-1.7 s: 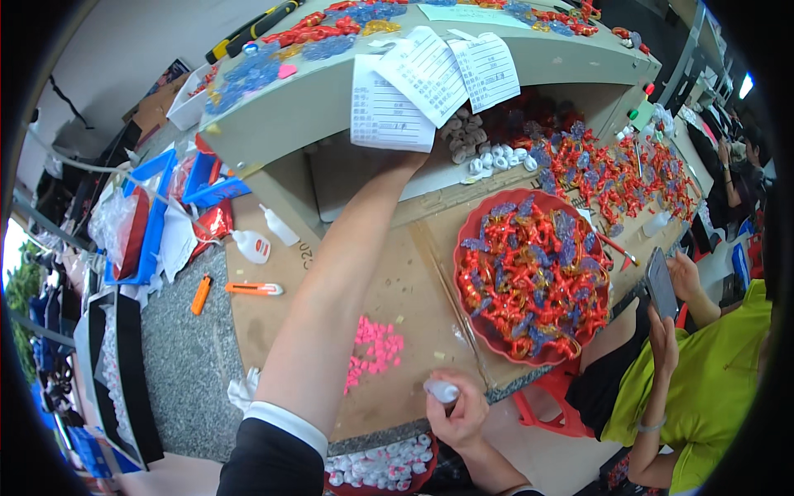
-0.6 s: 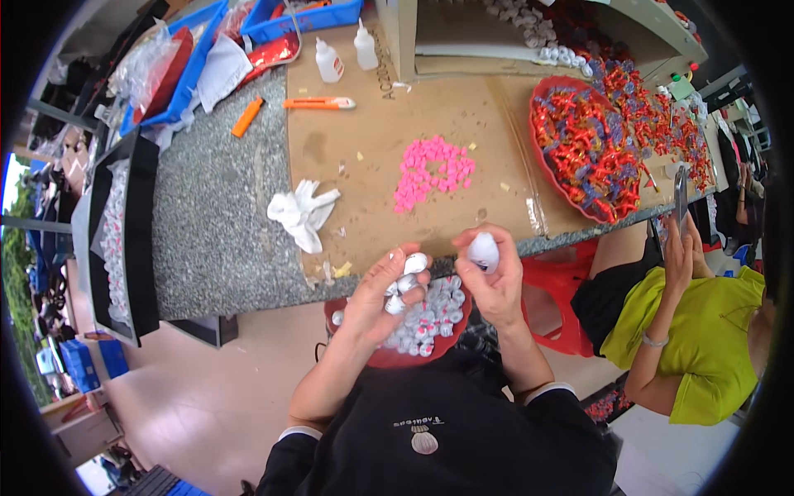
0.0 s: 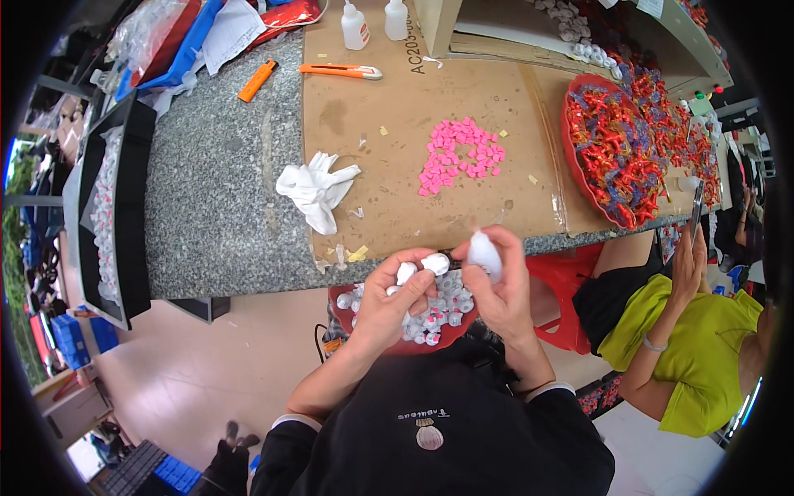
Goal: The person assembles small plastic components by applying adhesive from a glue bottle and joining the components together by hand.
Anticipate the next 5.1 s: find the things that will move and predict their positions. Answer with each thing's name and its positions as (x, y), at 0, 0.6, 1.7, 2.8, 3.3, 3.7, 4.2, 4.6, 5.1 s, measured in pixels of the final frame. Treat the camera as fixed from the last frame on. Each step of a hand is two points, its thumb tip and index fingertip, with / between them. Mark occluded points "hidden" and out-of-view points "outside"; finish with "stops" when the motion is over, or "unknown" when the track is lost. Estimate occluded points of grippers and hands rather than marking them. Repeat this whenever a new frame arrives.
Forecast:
translucent white glue bottle: (484, 257) (493, 292) (497, 263) (412, 214) (412, 214) (412, 214) (412, 214) (412, 214) (463, 246)
small white plastic component: (435, 263) (422, 260) (418, 260) (414, 267) (421, 261) (428, 269) (428, 278) hidden hidden
small white plastic component: (406, 273) (392, 269) (389, 272) (385, 278) (393, 281) (399, 282) (401, 291) (394, 305) (393, 281)
tiny pink plastic piece: hidden hidden hidden (487, 175) (435, 257) (433, 277) hidden hidden hidden
left hand: (426, 273)/(431, 253) (415, 272)/(417, 249) (411, 273)/(411, 252) (406, 275)/(407, 258) (418, 279)/(409, 256) (423, 284)/(421, 261) (420, 288)/(424, 270) (415, 303)/(409, 285) (399, 296)/(402, 269)
right hand: (463, 268)/(475, 237) (474, 299)/(485, 268) (475, 276)/(485, 246) (498, 183)/(500, 175) (447, 266)/(449, 256) (442, 273)/(446, 259) (441, 283)/(445, 274) (444, 274)/(449, 259) (448, 263)/(456, 232)

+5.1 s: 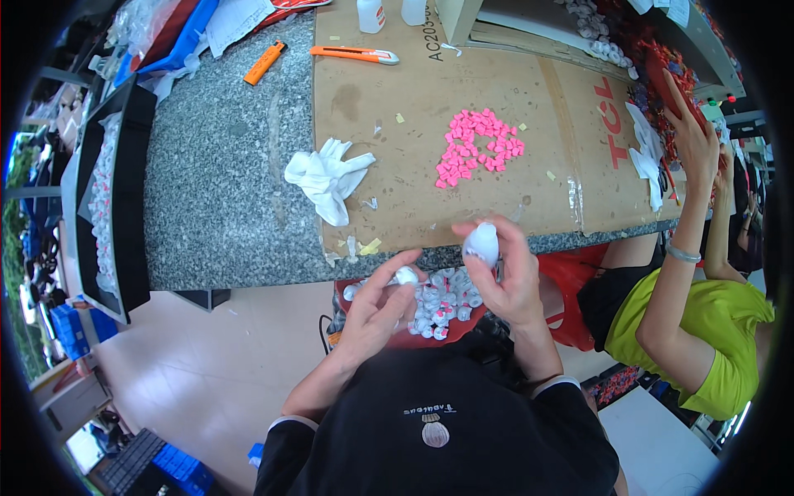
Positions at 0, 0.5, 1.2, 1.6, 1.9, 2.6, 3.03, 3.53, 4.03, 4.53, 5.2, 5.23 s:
translucent white glue bottle: (481, 244) (490, 298) (491, 298) (497, 272) (446, 214) (437, 206) stops
small white plastic component: (406, 277) (412, 275) (411, 274) (408, 274) (408, 275) (421, 272) (435, 278) (438, 281) (436, 279) (428, 284) (401, 290) (399, 290)
tiny pink plastic piece: hidden hidden hidden hidden hidden (499, 175) (448, 280) (446, 281) (444, 282) (434, 290) (406, 293) (404, 294)
left hand: (412, 293)/(415, 264) (424, 292)/(414, 261) (424, 291)/(413, 258) (421, 287)/(410, 255) (412, 286)/(413, 260) (420, 285)/(420, 257) (434, 289)/(432, 267) (437, 293)/(437, 269) (436, 293)/(435, 270) (429, 297)/(428, 274) (402, 296)/(400, 282) (401, 296)/(400, 283)
right hand: (464, 261)/(474, 229) (470, 312)/(478, 277) (470, 308)/(476, 276) (476, 288)/(487, 253) (440, 225)/(446, 197) (504, 188)/(508, 183) (459, 282)/(465, 265) (453, 287)/(456, 271) (451, 290)/(456, 273) (447, 296)/(445, 282) (467, 236)/(495, 190) (458, 236)/(482, 187)

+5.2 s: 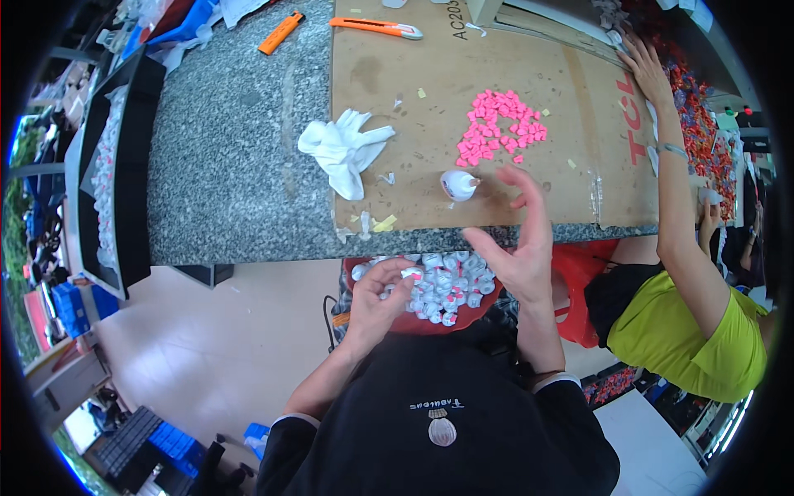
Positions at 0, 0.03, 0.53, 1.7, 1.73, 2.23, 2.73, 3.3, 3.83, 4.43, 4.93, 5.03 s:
translucent white glue bottle: (458, 186) (458, 186) (528, 218) (516, 277) (519, 280) (511, 282) (514, 277) (494, 221) (443, 187) stops
small white plastic component: hidden hidden (382, 304) (438, 257) (437, 257) (436, 252) (431, 248) (422, 252) (426, 254) (438, 248) (448, 256) (447, 256)
small white plastic component: hidden hidden (398, 315) hidden hidden hidden hidden hidden hidden (405, 271) stops
tiny pink plastic piece: hidden hidden hidden (518, 160) (518, 160) (518, 160) (518, 160) (518, 160) (519, 161) (465, 241) (460, 260) (460, 260)
left hand: (411, 279)/(410, 264) (410, 280)/(409, 266) (356, 265)/(395, 289) (433, 268)/(436, 233) (431, 269)/(434, 233) (431, 267)/(432, 236) (426, 263)/(428, 233) (420, 264)/(420, 237) (419, 263)/(422, 239) (441, 267)/(432, 238) (443, 271)/(444, 245) (443, 270)/(445, 244)
right hand: (484, 219)/(516, 174) (475, 219)/(503, 170) (513, 229)/(528, 192) (486, 285)/(509, 247) (487, 288)/(510, 249) (489, 296)/(502, 257) (488, 288)/(505, 253) (481, 233)/(490, 202) (517, 172)/(522, 158) (472, 251)/(473, 241) (465, 265)/(469, 247) (464, 267)/(467, 251)

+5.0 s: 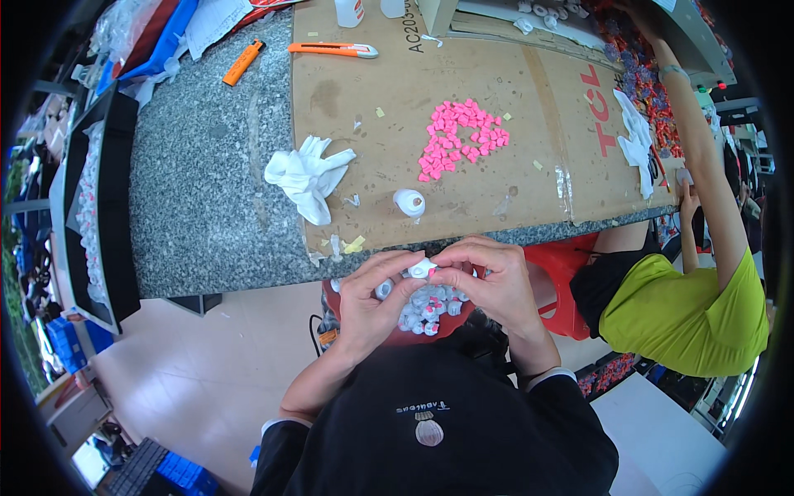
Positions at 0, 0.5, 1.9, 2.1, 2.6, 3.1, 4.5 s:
translucent white glue bottle: (409, 202) (409, 202) (409, 202) (409, 202) (480, 258) (485, 299) (486, 263)
small white plastic component: (383, 289) (388, 289) (385, 306) (378, 303) (392, 286) (402, 280) (402, 272)
left hand: (419, 281)/(418, 257) (420, 280)/(417, 252) (413, 296)/(409, 271) (403, 295)/(405, 280) (386, 284)/(410, 265) (409, 293)/(398, 266) (410, 290)/(402, 258)
right hand: (438, 277)/(439, 261) (438, 273)/(437, 260) (444, 275)/(446, 260) (423, 223)/(433, 197) (463, 272)/(473, 234) (461, 312)/(472, 277) (469, 276)/(478, 244)

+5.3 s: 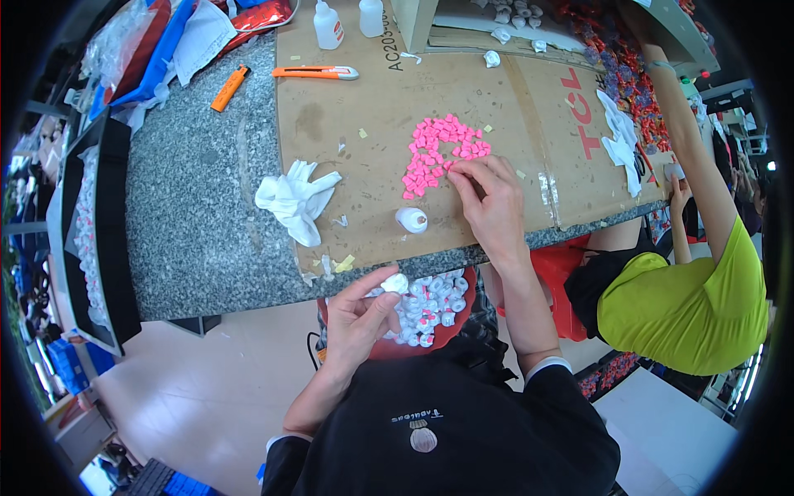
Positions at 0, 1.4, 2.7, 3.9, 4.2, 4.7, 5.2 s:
translucent white glue bottle: (412, 219) (412, 219) (479, 297) (479, 285) (413, 226) (398, 219) (398, 219)
small white plastic component: (396, 284) (413, 305) hidden hidden hidden hidden hidden
small white plastic component: hidden hidden (385, 285) (387, 284) (383, 282) (387, 283) (407, 286)
tiny pink plastic piece: (448, 165) (422, 307) hidden hidden hidden hidden hidden
tiny pink plastic piece: hidden hidden hidden hidden hidden (433, 179) (418, 278)
left hand: (392, 296)/(392, 268) (412, 316)/(409, 298) (384, 301)/(385, 268) (387, 301)/(384, 269) (380, 298)/(379, 267) (384, 294)/(385, 266) (407, 300)/(402, 272)
right hand: (463, 176)/(463, 169) (435, 304)/(434, 296) (454, 314)/(462, 277) (453, 305)/(461, 267) (413, 241)/(416, 212) (449, 179)/(447, 170) (436, 283)/(433, 274)

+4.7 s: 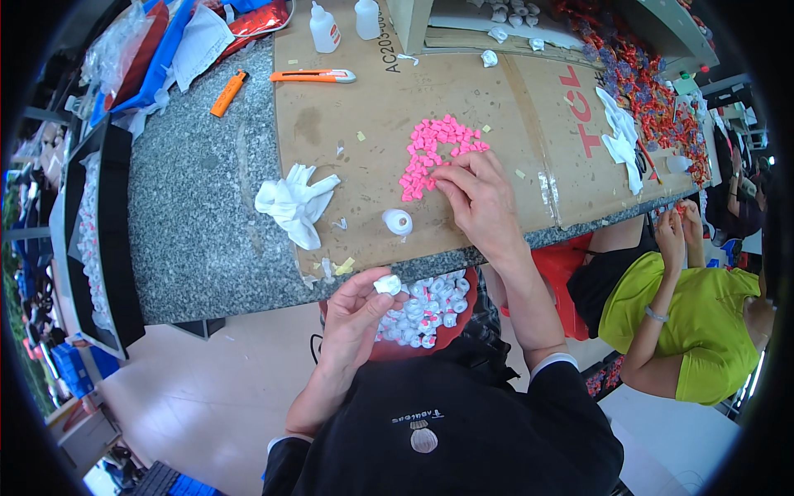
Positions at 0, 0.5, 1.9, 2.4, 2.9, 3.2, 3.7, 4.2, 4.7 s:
translucent white glue bottle: (397, 222) (397, 222) (397, 222) (397, 222) (444, 223) (502, 199) (512, 205) (452, 258) (474, 298)
small white plastic component: (387, 285) (407, 289) (413, 302) hidden hidden hidden hidden hidden hidden
small white plastic component: (489, 58) (489, 58) (489, 58) (489, 58) (489, 58) (489, 58) (487, 72) (425, 255) (392, 275)
tiny pink plastic piece: (432, 181) (418, 281) (420, 309) hidden hidden hidden hidden hidden hidden
left hand: (385, 297)/(385, 268) (407, 303)/(402, 274) (417, 317)/(414, 288) (406, 332)/(403, 306) (398, 322)/(399, 305) (489, 99)/(479, 71) (492, 53)/(493, 58) (410, 252)/(432, 234) (393, 289)/(386, 259)
right hand: (448, 181)/(446, 171) (436, 284)/(433, 276) (433, 309)/(429, 299) (435, 307)/(435, 295) (438, 233)/(447, 208) (488, 205)/(502, 181) (494, 208)/(511, 183) (440, 264)/(450, 227) (448, 312)/(465, 275)

